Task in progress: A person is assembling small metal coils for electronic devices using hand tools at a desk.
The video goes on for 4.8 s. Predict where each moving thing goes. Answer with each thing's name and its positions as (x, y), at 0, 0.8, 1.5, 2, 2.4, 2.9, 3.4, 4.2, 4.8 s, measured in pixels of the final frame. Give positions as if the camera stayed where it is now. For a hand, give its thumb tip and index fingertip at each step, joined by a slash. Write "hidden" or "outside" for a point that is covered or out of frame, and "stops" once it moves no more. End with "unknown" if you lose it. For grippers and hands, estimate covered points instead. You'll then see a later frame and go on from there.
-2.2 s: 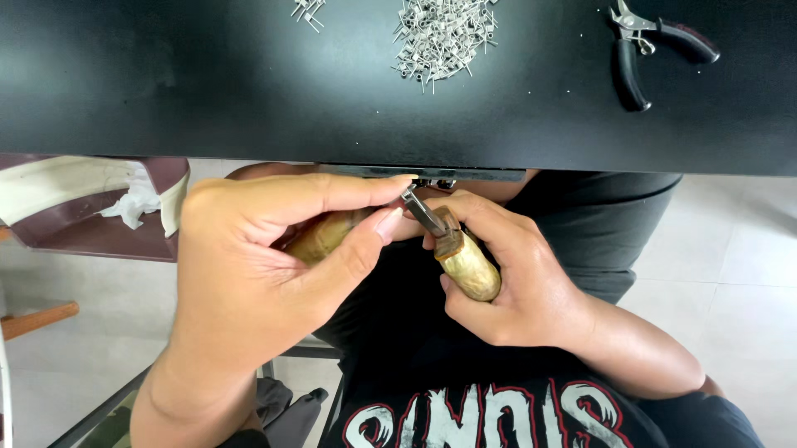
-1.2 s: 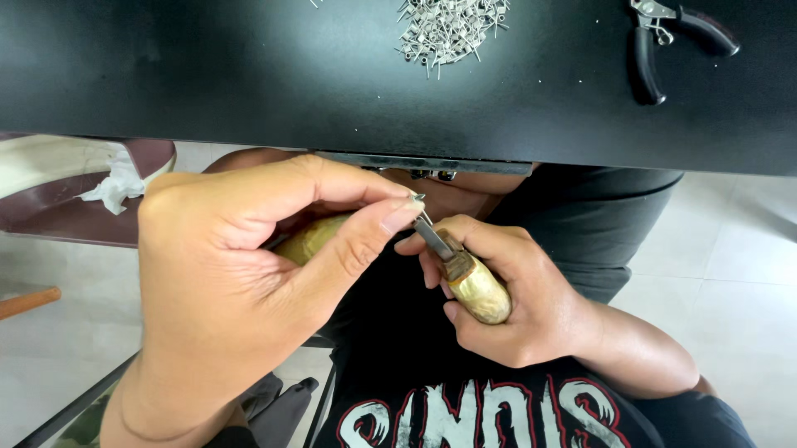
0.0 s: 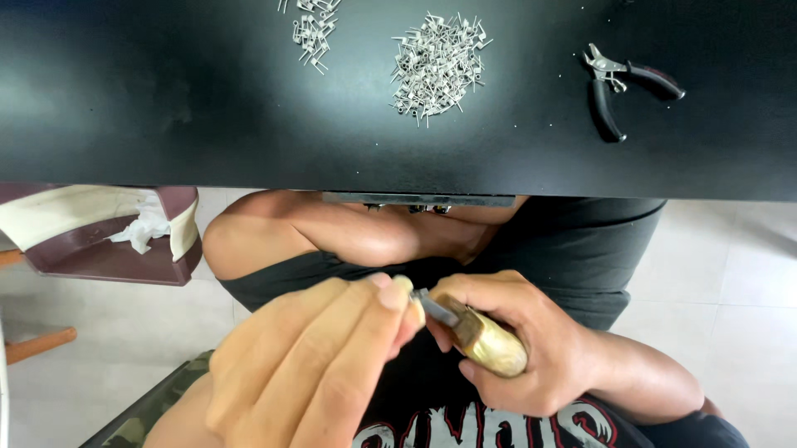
flat-nose pliers with yellow wrapped handles: (477, 335) (474, 325) (478, 325) (474, 326) (533, 252) (531, 31) (502, 30) (521, 233) (520, 248)
wooden-handled coil rod tool: hidden (352, 315) (343, 306) (335, 288) (329, 243) (261, 116) (303, 172) (383, 282) (391, 285)
small two-legged metal coil: (415, 295) (445, 287) (438, 282) (417, 275) (394, 245) (252, 18) stops
left hand: (403, 283)/(389, 288) (403, 283)/(389, 292) (387, 280)/(378, 304) (405, 265)/(392, 297) (402, 225)/(383, 250) (254, 69)/(300, 97) (269, 151)/(313, 210) (431, 275)/(442, 229) (446, 289)/(444, 237)
right hand: (468, 366)/(451, 345) (454, 331)/(439, 283) (459, 336)/(439, 288) (473, 340)/(441, 288) (477, 282)/(498, 245) (522, 37)/(514, 13) (489, 32)/(500, 25) (448, 248)/(456, 246) (451, 265)/(468, 235)

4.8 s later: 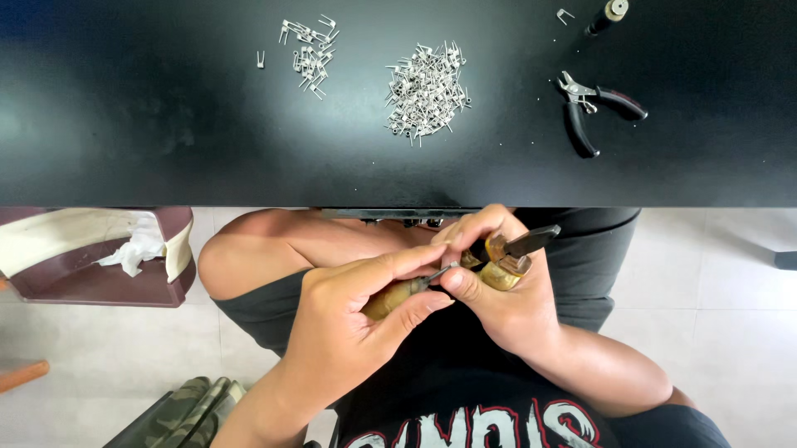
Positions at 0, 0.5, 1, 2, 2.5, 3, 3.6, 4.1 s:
flat-nose pliers with yellow wrapped handles: (507, 259) (505, 268) (508, 266) (554, 268) (545, 286) (525, 294) (449, 277) (438, 274)
wooden-handled coil rod tool: (392, 296) (381, 299) (377, 321) (395, 316) (399, 320) (404, 316) (344, 250) (336, 262)
small two-legged metal coil: (452, 263) (447, 267) (443, 265) hidden hidden (458, 285) (383, 218) (382, 226)
left hand: (443, 298)/(439, 251) (435, 296)/(437, 272) (443, 294)/(442, 284) (434, 305)/(445, 272) (441, 315)/(450, 274) (455, 324)/(450, 269) (382, 236)/(382, 224) (380, 250)/(382, 226)
right hand: (447, 275)/(460, 249) (440, 275)/(457, 270) (441, 278)/(452, 271) (503, 286)/(501, 276) (477, 284)/(487, 277) (461, 292)/(488, 266) (452, 296)/(422, 247) (453, 296)/(403, 242)

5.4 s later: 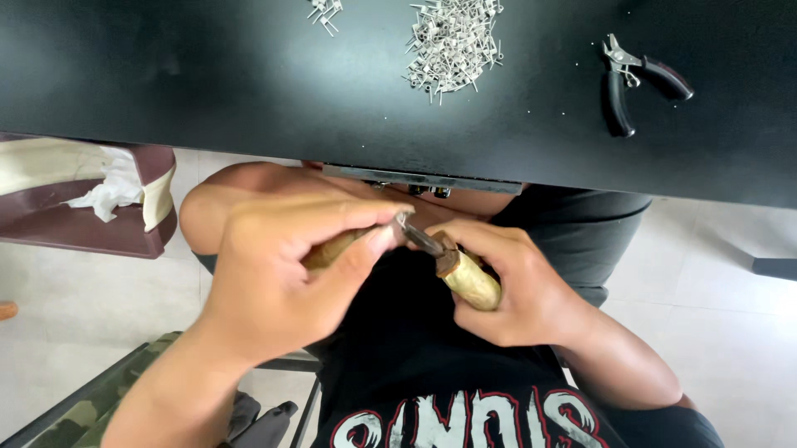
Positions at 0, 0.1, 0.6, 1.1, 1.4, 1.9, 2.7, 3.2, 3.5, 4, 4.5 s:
flat-nose pliers with yellow wrapped handles: (457, 269) (454, 267) (469, 261) (499, 301) (505, 323) (510, 360) (509, 411) (483, 247) (466, 250) (457, 259) (461, 270)
wooden-handled coil rod tool: (334, 249) (333, 248) (345, 246) hidden hidden hidden (384, 383) (343, 208) (341, 222) (342, 233) (339, 237)
small two-legged metal coil: (402, 220) (402, 225) (408, 212) (412, 290) (416, 347) (430, 410) (417, 256) (410, 169) (421, 184) (422, 203) (422, 208)
left hand: (388, 232)/(403, 212) (389, 242)/(403, 221) (397, 229)/(401, 200) (355, 268)/(380, 274) (406, 348)/(398, 344) (426, 415)/(436, 381) (436, 444)/(429, 436) (398, 190)/(395, 170) (405, 203)/(411, 176) (410, 214)/(428, 186) (409, 214)/(423, 200)
right hand: (463, 291)/(419, 246) (465, 287)/(422, 243) (468, 292)/(440, 255) (486, 307)/(470, 230) (502, 332)/(473, 259) (517, 320)/(478, 299) (517, 371)/(480, 361) (446, 278)/(454, 202) (468, 265)/(438, 210) (453, 278)/(424, 220) (451, 291)/(430, 255)

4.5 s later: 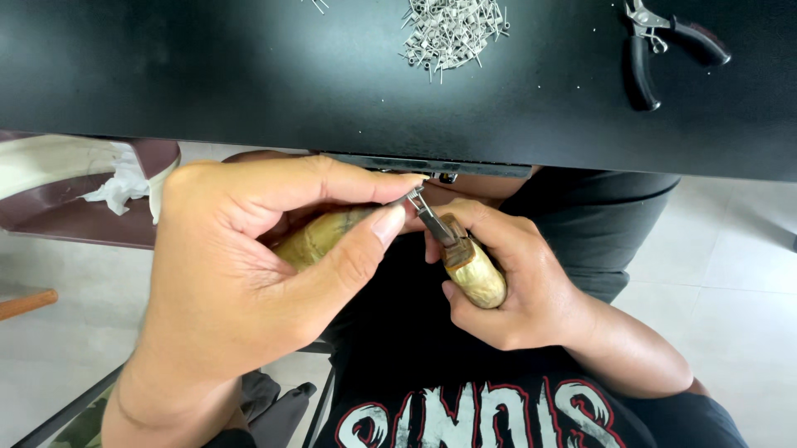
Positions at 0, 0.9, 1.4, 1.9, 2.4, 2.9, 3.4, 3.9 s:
flat-nose pliers with yellow wrapped handles: (464, 261) (464, 281) (483, 327) (471, 300) (465, 300) (467, 296) (494, 248) (431, 160)
wooden-handled coil rod tool: (319, 239) (320, 246) (327, 263) (334, 281) (339, 279) (313, 251) hidden hidden
small two-legged metal coil: (416, 198) (413, 222) (419, 286) (442, 255) (430, 251) (405, 238) (391, 159) (340, 84)
left hand: (395, 210)/(412, 193) (396, 202)/(394, 216) (400, 280)/(392, 273) (426, 250)/(421, 257) (414, 246)/(400, 266) (390, 210)/(390, 260) (381, 157)/(386, 154) (323, 61)/(330, 63)
right hand: (454, 284)/(430, 247) (452, 314)/(406, 260) (467, 351)/(449, 327) (449, 307)/(435, 255) (458, 312)/(430, 253) (463, 319)/(431, 260) (464, 276)/(464, 233) (392, 120)/(414, 132)

